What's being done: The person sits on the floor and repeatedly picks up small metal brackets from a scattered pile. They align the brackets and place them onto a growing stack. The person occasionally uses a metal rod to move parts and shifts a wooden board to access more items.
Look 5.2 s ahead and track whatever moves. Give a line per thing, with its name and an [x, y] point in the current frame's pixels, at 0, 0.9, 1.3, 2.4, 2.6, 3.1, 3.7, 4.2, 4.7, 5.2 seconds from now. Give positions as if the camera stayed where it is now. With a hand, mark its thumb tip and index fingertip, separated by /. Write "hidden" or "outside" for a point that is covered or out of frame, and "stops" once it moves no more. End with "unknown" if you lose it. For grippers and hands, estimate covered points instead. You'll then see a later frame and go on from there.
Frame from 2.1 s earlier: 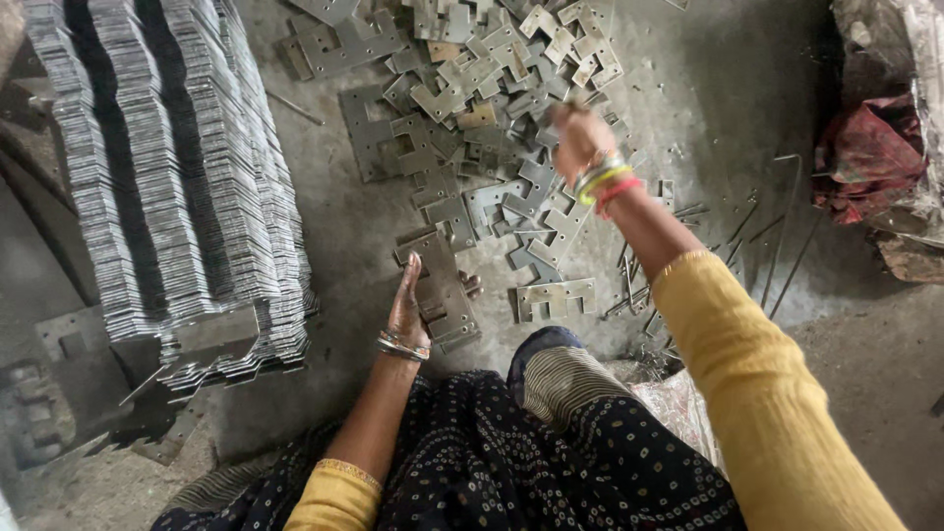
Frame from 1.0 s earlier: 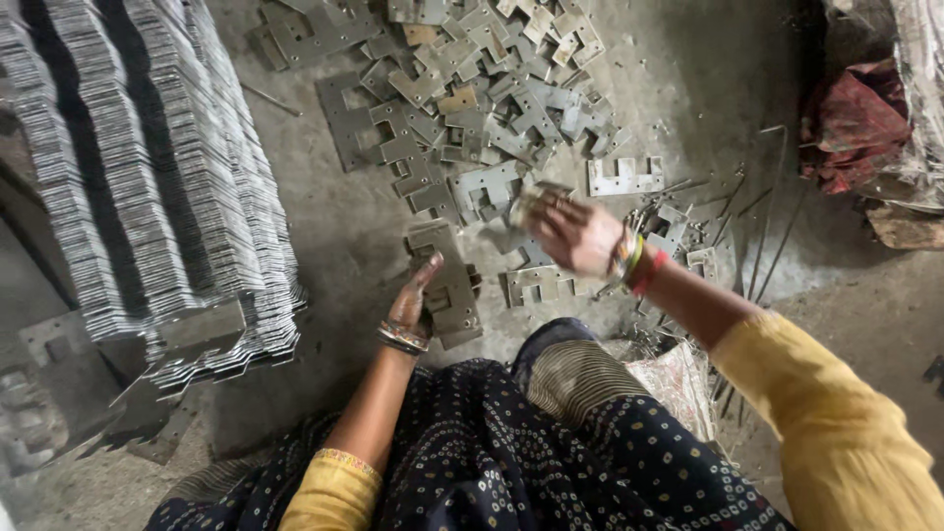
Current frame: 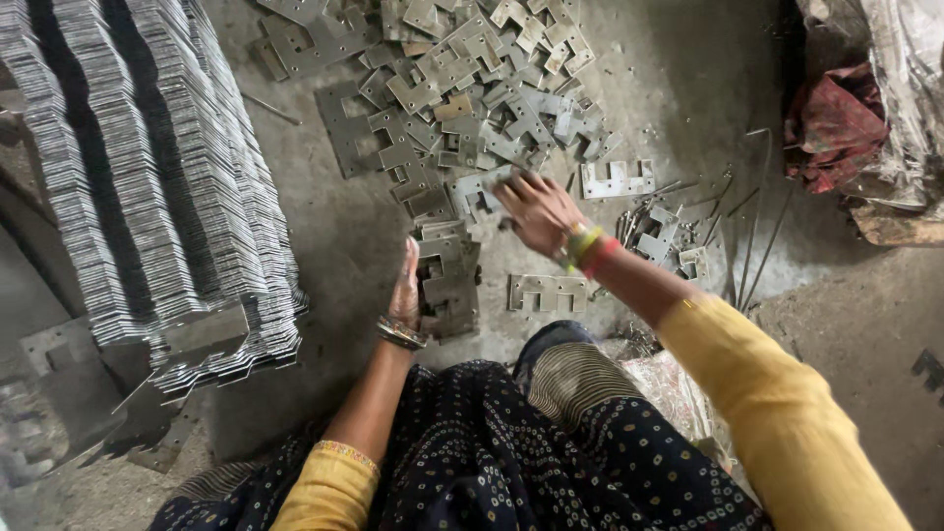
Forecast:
small stack of metal brackets: [447, 280] [436, 283] [452, 272] [469, 278] [465, 282] [467, 271] [460, 258] [465, 271] [454, 279] [467, 280]
notched bluish metal bracket: [481, 192] [515, 232] [461, 263] hidden hidden hidden hidden hidden hidden hidden
notched steel bracket: hidden hidden hidden [584, 117] [579, 120] [509, 229] [462, 246] [463, 257] [454, 267] hidden
shiny notched metal bracket: [617, 178] [617, 178] [617, 178] [617, 178] [617, 178] [617, 178] [617, 178] [636, 188] [673, 208] [673, 208]
notched metal hinge plate: [547, 292] [547, 292] [547, 292] [547, 292] [547, 292] [547, 292] [547, 292] [547, 292] [547, 292] [527, 297]
dull notched metal bracket: hidden hidden hidden hidden hidden [595, 123] [594, 126] [567, 127] stops
left hand: [414, 256]/[419, 236] [439, 265]/[451, 262] [416, 241]/[444, 237] [447, 258]/[467, 254] [439, 253]/[469, 252] [437, 230]/[470, 230] [444, 243]/[460, 244] [453, 257]/[468, 249] [442, 261]/[467, 261] [474, 280]/[472, 256]
right hand: [507, 223]/[491, 189] [538, 224]/[516, 214] [549, 186]/[540, 159] [587, 164]/[585, 134] [595, 144]/[601, 106] [572, 195]/[567, 166] [613, 153]/[607, 114] [667, 173]/[671, 149] [612, 186]/[607, 162] [511, 304]/[513, 251]

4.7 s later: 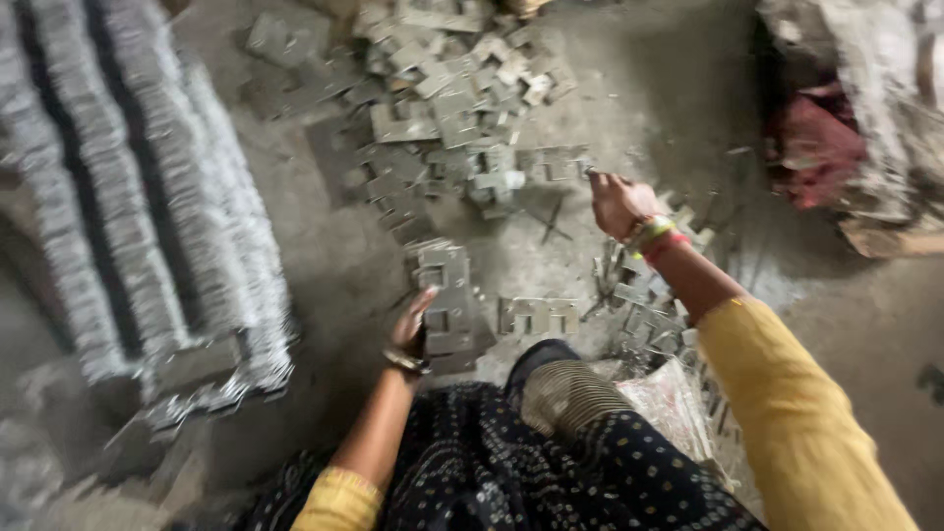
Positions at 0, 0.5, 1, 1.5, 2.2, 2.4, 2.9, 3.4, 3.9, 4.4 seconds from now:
small stack of metal brackets: [447, 302] [458, 303] [454, 310] [255, 334] [140, 373] [160, 360] [225, 312] [187, 324] [190, 322] [204, 321]
notched metal hinge plate: [538, 316] [515, 324] hidden hidden hidden hidden hidden hidden hidden hidden
flat notched metal tapping plate: hidden hidden hidden hidden [137, 293] [110, 284] [221, 205] [290, 229] [64, 242] [121, 257]
left hand: [434, 286]/[459, 284] [465, 303]/[463, 279] [442, 345]/[434, 316] [204, 404]/[202, 294] [58, 378]/[9, 345] [56, 360]/[63, 341] [105, 338]/[118, 321] [81, 315]/[30, 281] [90, 299]/[36, 266] [116, 285]/[43, 272]
right hand: [598, 202]/[592, 178] [500, 326]/[498, 274] [440, 348]/[469, 267] [263, 349]/[264, 280] [209, 321]/[212, 268] [177, 273]/[181, 241] [232, 236]/[223, 211] [274, 254]/[277, 235] [81, 300]/[57, 238] [160, 284]/[145, 214]

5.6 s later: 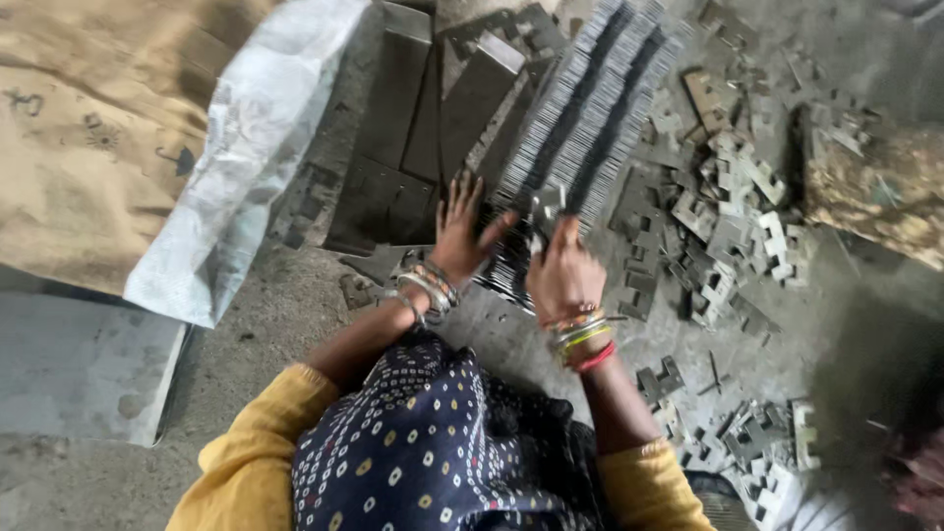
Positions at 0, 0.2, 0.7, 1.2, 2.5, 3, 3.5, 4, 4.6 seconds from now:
flat notched metal tapping plate: [547, 214] [634, 266] [578, 271] [555, 214] [579, 201] [543, 204] [580, 268] [546, 213] [527, 209]
left hand: [511, 224]/[473, 172] [507, 225]/[471, 184] [482, 232]/[490, 215] [501, 219]/[472, 174] [497, 227]/[470, 189] [497, 211]/[474, 169] [482, 216]/[482, 188] [500, 219]/[476, 178] [492, 214]/[477, 185]
right hand: [574, 250]/[591, 229] [608, 257]/[619, 242] [590, 276]/[595, 263] [551, 244]/[589, 204] [551, 221]/[571, 201] [544, 231]/[561, 211] [592, 271]/[602, 252] [549, 237]/[572, 221] [545, 235]/[571, 196]

